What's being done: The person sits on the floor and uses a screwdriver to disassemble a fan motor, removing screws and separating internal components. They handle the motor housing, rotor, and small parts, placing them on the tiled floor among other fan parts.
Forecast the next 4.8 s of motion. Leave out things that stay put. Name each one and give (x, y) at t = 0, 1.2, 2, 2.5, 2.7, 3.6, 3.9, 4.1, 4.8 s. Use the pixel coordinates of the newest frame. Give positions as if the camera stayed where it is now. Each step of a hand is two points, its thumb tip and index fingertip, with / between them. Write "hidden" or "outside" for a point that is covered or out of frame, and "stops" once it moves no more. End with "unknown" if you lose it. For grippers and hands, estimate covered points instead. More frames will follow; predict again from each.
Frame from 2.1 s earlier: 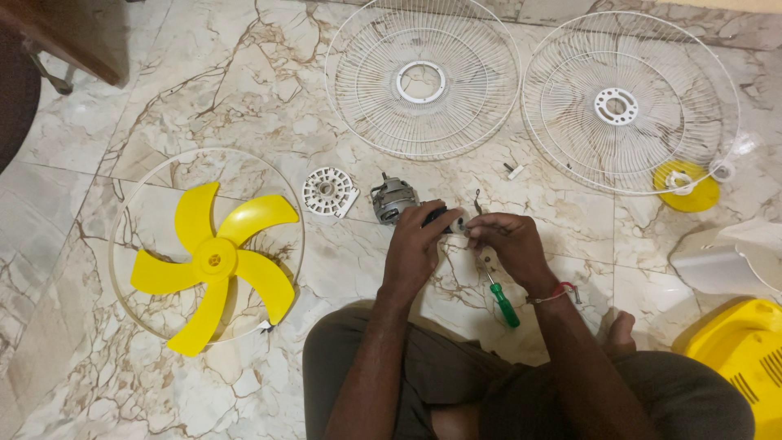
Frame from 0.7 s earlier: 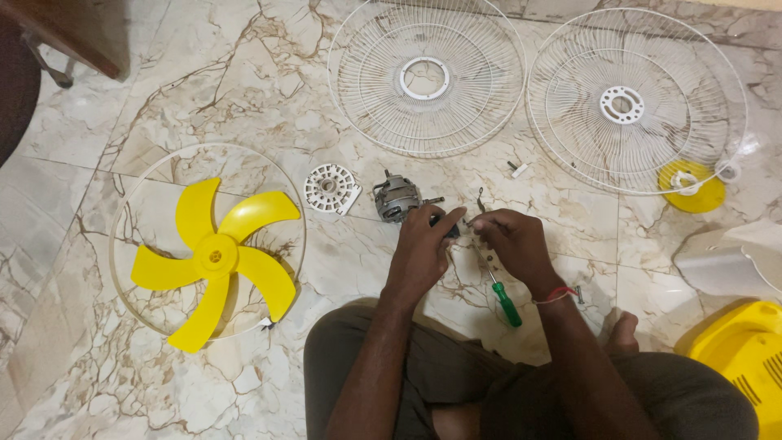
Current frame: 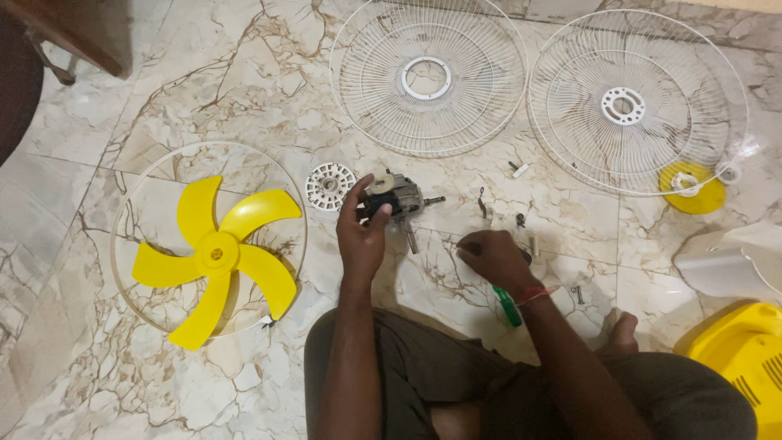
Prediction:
black gearbox with cream gear: (380, 197) (359, 192) (392, 197) (400, 202) (413, 209) (419, 211) (419, 210) (419, 210) (431, 215)
cream plastic bracket with metal link arm: (496, 221) (496, 221) (495, 214) (492, 216) (490, 218) (504, 212) (528, 203) (526, 203) (514, 211)
left hand: (390, 209)/(372, 178) (366, 198)/(346, 176) (401, 207)/(384, 179) (409, 213)/(395, 184) (417, 222)/(416, 189) (425, 220)/(421, 187) (425, 220)/(419, 189) (427, 220)/(421, 190) (438, 225)/(439, 196)
right hand: (460, 252)/(459, 245) (550, 201)/(553, 194) (493, 218)/(499, 202) (500, 214)/(494, 197) (498, 215)/(491, 199) (513, 210)/(506, 195) (537, 198)/(533, 186) (533, 200)/(532, 187) (517, 209)/(517, 195)

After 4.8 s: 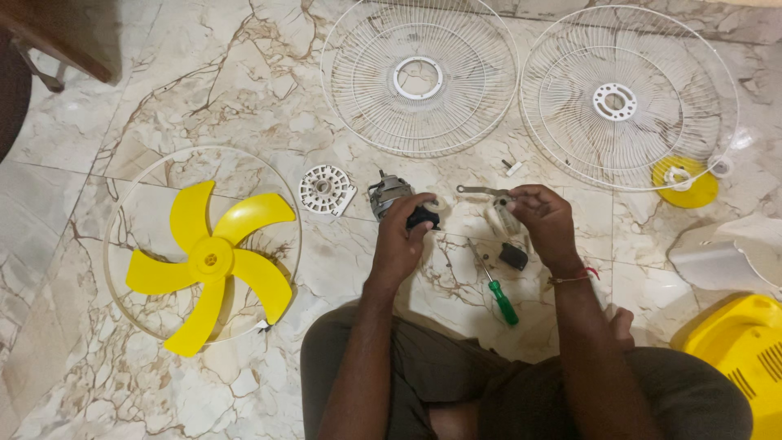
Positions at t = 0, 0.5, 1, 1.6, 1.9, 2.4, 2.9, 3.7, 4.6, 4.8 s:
cream plastic bracket with metal link arm: (502, 211) (489, 227) (482, 233) (480, 233) (480, 233) (481, 241) (486, 243) (491, 246) (504, 216) (491, 203)
left hand: (431, 225)/(432, 196) (434, 223)/(434, 200) (426, 206)/(425, 201) (425, 205)/(426, 201) (425, 207)/(425, 200) (423, 220)/(410, 189) (430, 239)/(434, 191) (422, 228)/(419, 183) (437, 227)/(426, 194) (430, 219)/(423, 197)
right hand: (511, 207)/(511, 193) (493, 216)/(491, 204) (487, 223)/(484, 210) (484, 223)/(480, 212) (487, 223)/(483, 212) (482, 230)/(477, 219) (484, 230)/(481, 220) (491, 223)/(485, 217) (507, 209)/(492, 215) (502, 215)/(489, 216)

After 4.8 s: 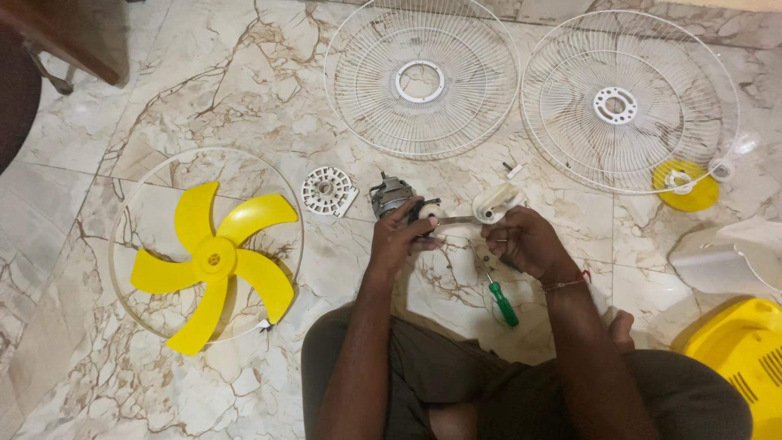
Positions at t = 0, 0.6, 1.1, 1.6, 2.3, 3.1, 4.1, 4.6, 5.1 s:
black gearbox with cream gear: (425, 218) (439, 231) (440, 233) (440, 232) (440, 233) (434, 224) (439, 235) stops
cream plastic bracket with metal link arm: (494, 205) (503, 203) (501, 202) (503, 201) (500, 202) (516, 196) (498, 198) (486, 185) (493, 195)
left hand: (432, 221)/(426, 198) (441, 224)/(442, 206) (439, 219)/(445, 214) (439, 218)/(441, 210) (438, 218)/(436, 208) (432, 216)/(439, 218) (438, 220)/(443, 231) (432, 213)/(438, 222) (438, 219)/(443, 225)
right hand: (504, 217)/(491, 218) (479, 220)/(477, 214) (476, 219)/(474, 217) (477, 219)/(476, 214) (476, 218)/(474, 214) (495, 215)/(498, 211) (474, 219)/(479, 216) (489, 211)/(482, 207) (482, 216)/(478, 211)

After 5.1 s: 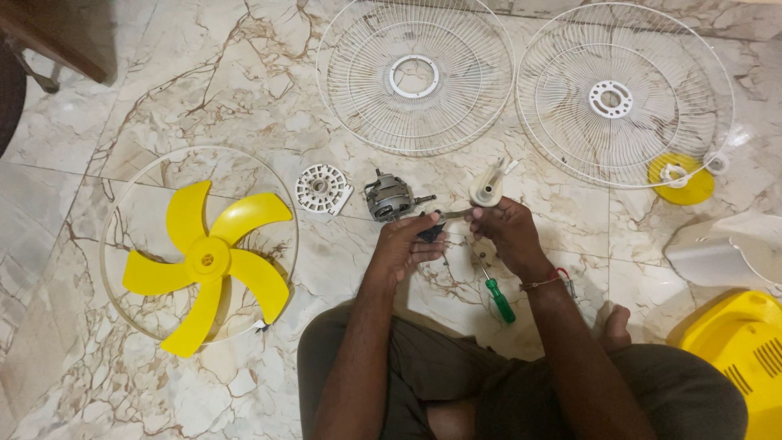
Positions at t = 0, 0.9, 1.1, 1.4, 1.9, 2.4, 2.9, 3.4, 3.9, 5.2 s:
cream plastic bracket with metal link arm: (487, 191) (509, 184) (500, 188) (492, 191) (478, 189) (404, 222) (411, 222) (415, 216) (412, 215) (398, 210)
green-handled screwdriver: (492, 287) (492, 287) (492, 287) (492, 287) (492, 287) (492, 280) (502, 243) (475, 266) (474, 267) (483, 269)
left hand: (433, 216)/(438, 222) (431, 240)/(419, 211) (447, 241)/(433, 227) (448, 242)/(431, 214) (435, 239)/(422, 201) (396, 221)/(414, 227) (387, 205)/(427, 221) (399, 203)/(430, 218) (398, 203)/(427, 217) (408, 209)/(414, 216)
right hand: (477, 212)/(473, 207) (492, 206)/(487, 198) (492, 209)/(486, 205) (490, 209)/(481, 205) (486, 210)/(491, 198) (486, 284)/(507, 267) (517, 260)/(510, 253) (488, 274)/(490, 268) (486, 273)/(485, 270) (489, 272)/(490, 261)

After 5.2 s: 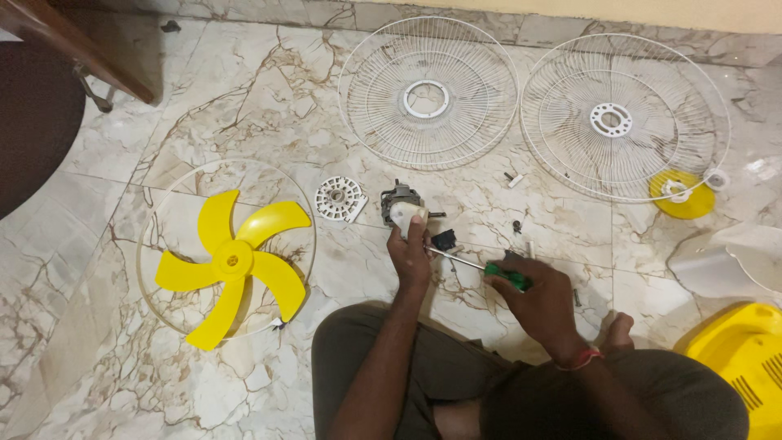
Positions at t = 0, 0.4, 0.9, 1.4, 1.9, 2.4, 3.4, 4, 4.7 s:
cream plastic bracket with metal link arm: (409, 219) (416, 221) (417, 220) (417, 220) (419, 218) (421, 218) (422, 220) (452, 245) (461, 247)
green-handled screwdriver: (486, 269) (492, 269) (494, 266) (493, 268) (497, 262) (498, 260) (499, 268) (513, 251) (482, 250)
left hand: (418, 217)/(424, 225) (422, 219)/(430, 226) (423, 219)/(433, 227) (424, 219)/(434, 227) (425, 216)/(434, 226) (427, 218)/(433, 229) (428, 219)/(436, 228) (441, 225)/(455, 237) (450, 232)/(464, 243)
right hand: (491, 272)/(493, 264) (497, 273)/(505, 262) (494, 277)/(502, 260) (497, 269)/(499, 259) (503, 267)/(505, 260) (502, 268)/(506, 252) (500, 276)/(506, 252) (487, 263)/(494, 276) (468, 260)/(469, 254)

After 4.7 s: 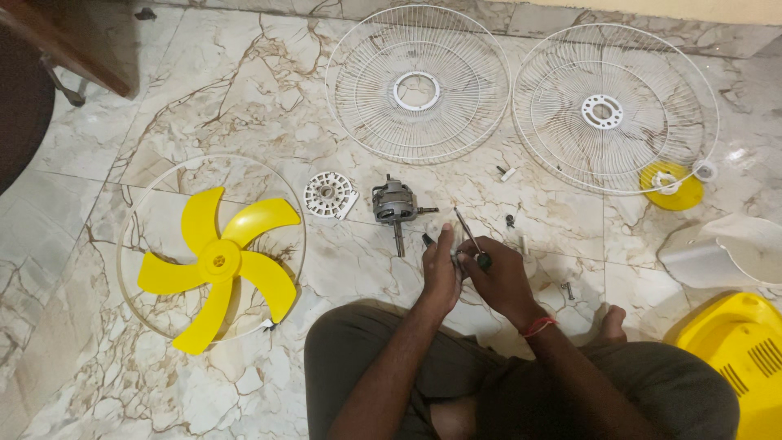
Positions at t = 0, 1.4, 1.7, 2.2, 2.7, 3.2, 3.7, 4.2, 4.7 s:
cream plastic bracket with metal link arm: (455, 244) (460, 241) (465, 243) (468, 245) (466, 244) (463, 245) (445, 247) (413, 216) (415, 219)
green-handled screwdriver: (477, 248) (466, 348) (468, 341) (469, 340) (470, 337) (465, 329) (523, 273) (462, 255) (484, 240)
left hand: (444, 229)/(457, 241) (459, 235)/(476, 242) (473, 249)/(481, 260) (472, 250)/(475, 256) (470, 249)/(482, 261) (469, 248)/(477, 264) (450, 235)/(453, 244) (418, 220)/(427, 229) (423, 222)/(430, 231)
right hand: (463, 258)/(463, 252) (470, 332)/(450, 311) (473, 331)/(451, 306) (470, 327)/(451, 307) (474, 328)/(454, 309) (469, 316)/(443, 302) (496, 268)/(490, 252) (450, 269)/(458, 263) (460, 247)/(462, 242)

